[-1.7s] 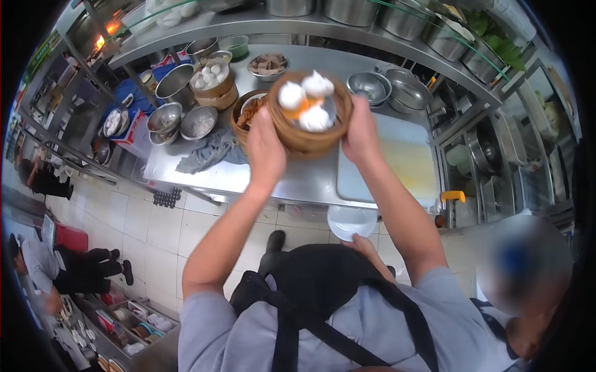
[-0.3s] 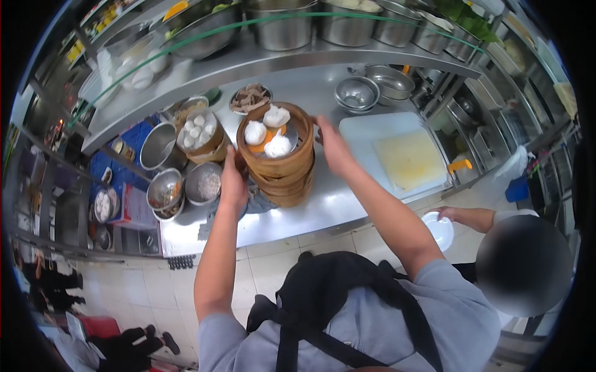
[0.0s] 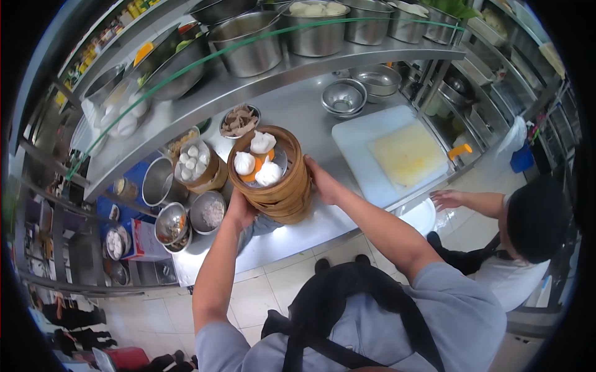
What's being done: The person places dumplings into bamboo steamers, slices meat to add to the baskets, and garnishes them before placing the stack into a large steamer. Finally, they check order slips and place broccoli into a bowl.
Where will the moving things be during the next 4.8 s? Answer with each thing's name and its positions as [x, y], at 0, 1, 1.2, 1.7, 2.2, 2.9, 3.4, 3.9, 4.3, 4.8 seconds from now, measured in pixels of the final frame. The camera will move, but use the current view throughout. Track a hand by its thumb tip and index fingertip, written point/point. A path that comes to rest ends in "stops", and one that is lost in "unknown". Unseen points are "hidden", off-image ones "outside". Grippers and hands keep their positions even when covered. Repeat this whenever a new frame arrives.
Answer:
bamboo baskets with three white dumplings: [266, 167] [292, 160] [335, 141] [471, 94] [485, 73] [440, 31] [393, 6] outside outside [380, 1]
bamboo basket stack with braised meat: [284, 204] [349, 195] [391, 183] [498, 136] [499, 100] [455, 53] [405, 21] [379, 8] stops
left hand: [241, 172]/[263, 171] [285, 177]/[306, 177] [323, 160]/[339, 161] [466, 104]/[464, 110] [481, 76]/[481, 81] [441, 33]/[440, 38] [389, 6]/[392, 12] outside outside outside/[378, 1]
right hand: [307, 155]/[298, 160] [359, 158]/[337, 162] [397, 148]/[371, 149] [495, 111]/[477, 108] [502, 87]/[490, 84] [453, 39]/[443, 39] [408, 11]/[399, 12] [388, 1]/[381, 3] [386, 2]/[380, 2] [391, 7]/[387, 8]

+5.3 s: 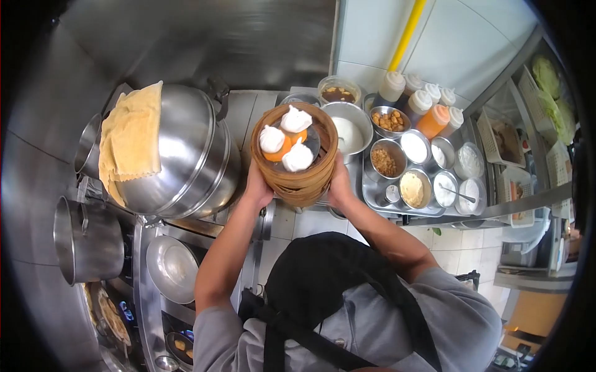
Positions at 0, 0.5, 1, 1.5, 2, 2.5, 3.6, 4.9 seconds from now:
bamboo baskets with three white dumplings: [294, 144] [313, 136] [324, 133] [343, 137] [346, 144] [336, 144] [214, 85] [150, 136]
bamboo basket stack with braised meat: [300, 189] [312, 171] stops
domed steel steamer lid: [163, 149] [163, 149] [164, 158] [64, 158] [67, 197] [61, 196] stops
yellow cloth: [131, 138] [131, 138] [141, 140] [45, 148] [57, 182] [48, 191] stops
left hand: [259, 148]/[278, 144] [232, 148]/[232, 141] [132, 118]/[123, 112] [26, 140]/[22, 147] [40, 178]/[39, 182] [78, 159]/[76, 154] [167, 103]/[184, 102] [131, 174]/[130, 173]
right hand: [339, 150]/[320, 149] [357, 116]/[352, 106] [354, 114]/[344, 107] [370, 110]/[367, 108] [371, 115]/[368, 114] [362, 118]/[362, 113] [241, 42]/[234, 61] [144, 74]/[153, 85]

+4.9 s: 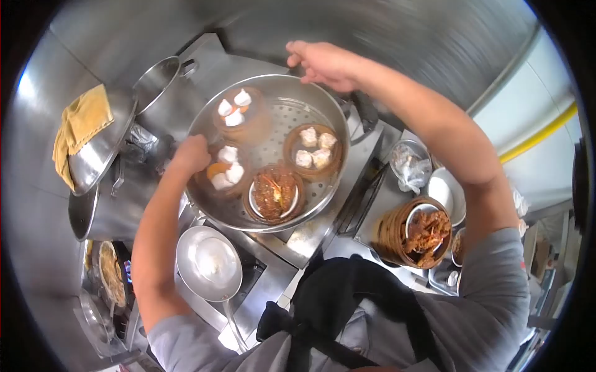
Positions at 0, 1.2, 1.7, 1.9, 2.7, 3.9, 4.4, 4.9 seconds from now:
bamboo baskets with three white dumplings: [239, 113] [239, 113] [239, 113] [239, 113] [265, 104] [280, 104] stops
bamboo basket stack with braised meat: [414, 232] [414, 232] [410, 226] [409, 224] [410, 231] [420, 218] [218, 129] [209, 137]
bamboo basket with dumplings and carrot slice: [223, 169] [315, 138] stops
left hand: [203, 152]/[201, 149] [360, 185]/[355, 179] [389, 222]/[388, 221] [389, 220]/[391, 219] [224, 99]/[241, 113] [382, 218]/[391, 213] [165, 125]/[205, 128] [178, 148]/[196, 136]
right hand: [288, 46]/[289, 65] [474, 211]/[460, 210] [452, 222]/[430, 225] [445, 221]/[425, 220] [436, 221]/[420, 222] [455, 206]/[428, 213] [243, 81]/[239, 121] [212, 101]/[215, 124]

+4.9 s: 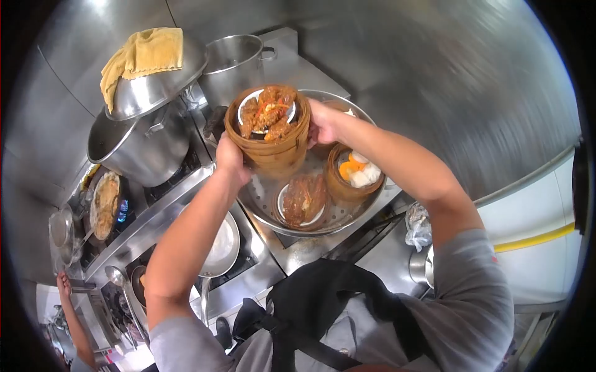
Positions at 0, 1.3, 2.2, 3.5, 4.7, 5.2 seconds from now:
domed steel steamer lid: [155, 76] [155, 76] [162, 76] [310, 152] hidden hidden
yellow cloth: [143, 58] [143, 58] [134, 62] [304, 115] hidden hidden
left hand: [238, 124]/[257, 121] [239, 106]/[241, 114] [173, 20]/[168, 14] [341, 94]/[325, 74] [433, 205]/[444, 182] unknown
right hand: [287, 98]/[278, 119] [304, 92]/[301, 103] [364, 81]/[362, 84] [432, 335]/[432, 325] [385, 357]/[388, 346] outside

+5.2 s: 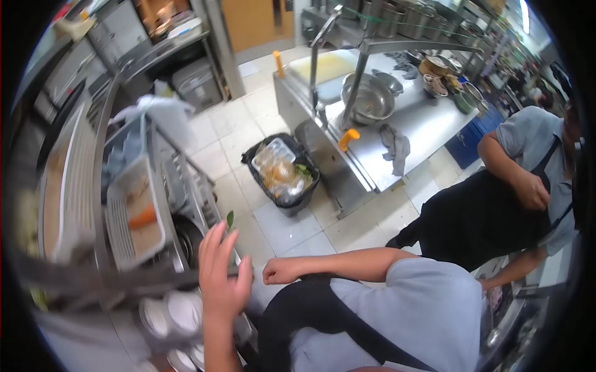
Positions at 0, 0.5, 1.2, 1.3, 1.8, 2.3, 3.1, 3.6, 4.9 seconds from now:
left hand: [242, 259]/[234, 235] [230, 117]/[229, 120] [270, 48]/[273, 51] [285, 42]/[289, 45] [364, 48]/[372, 49] outside outside outside outside
right hand: [269, 282]/[269, 283] [317, 61]/[320, 62] [331, 52]/[325, 55] [326, 56]/[321, 58] [328, 45]/[331, 46] [365, 70]/[363, 79] outside outside outside

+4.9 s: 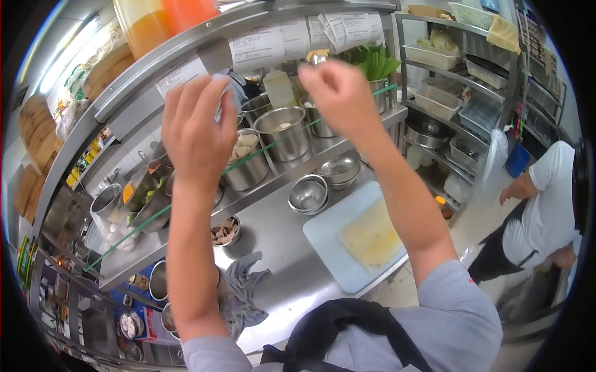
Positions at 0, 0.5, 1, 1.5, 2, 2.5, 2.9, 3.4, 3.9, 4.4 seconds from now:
white order slip: [182, 77] [269, 44] [264, 39] [223, 59] [185, 83] stops
empty steel mixing bowl: [307, 194] [308, 193] [305, 197] [307, 192] [309, 195] [376, 195] [323, 253] [283, 295] [284, 296] [275, 296]
small steel dish with orange half: [136, 186] [136, 186] [136, 186] [136, 186] [136, 186] [136, 186] [136, 186] [135, 184] [144, 159] [135, 169]
broccoli florets: hidden hidden hidden hidden hidden [151, 200] [151, 200] [151, 200] [151, 200] [160, 190]
left hand: [232, 91]/[226, 79] [241, 56]/[243, 42] [245, 58]/[248, 44] [257, 84]/[268, 55] [298, 204]/[288, 198] [308, 215]/[299, 209] [116, 191]/[113, 192] [116, 190]/[118, 194] [130, 164]/[131, 167] [153, 206]/[150, 179]
right hand: [304, 73]/[316, 90] [315, 199]/[321, 211] [322, 195]/[325, 199] [323, 191]/[324, 194] [332, 188]/[332, 190] [393, 212]/[394, 213] [346, 245]/[353, 247] [301, 291]/[310, 294] [303, 296]/[312, 300] [293, 293]/[300, 297]

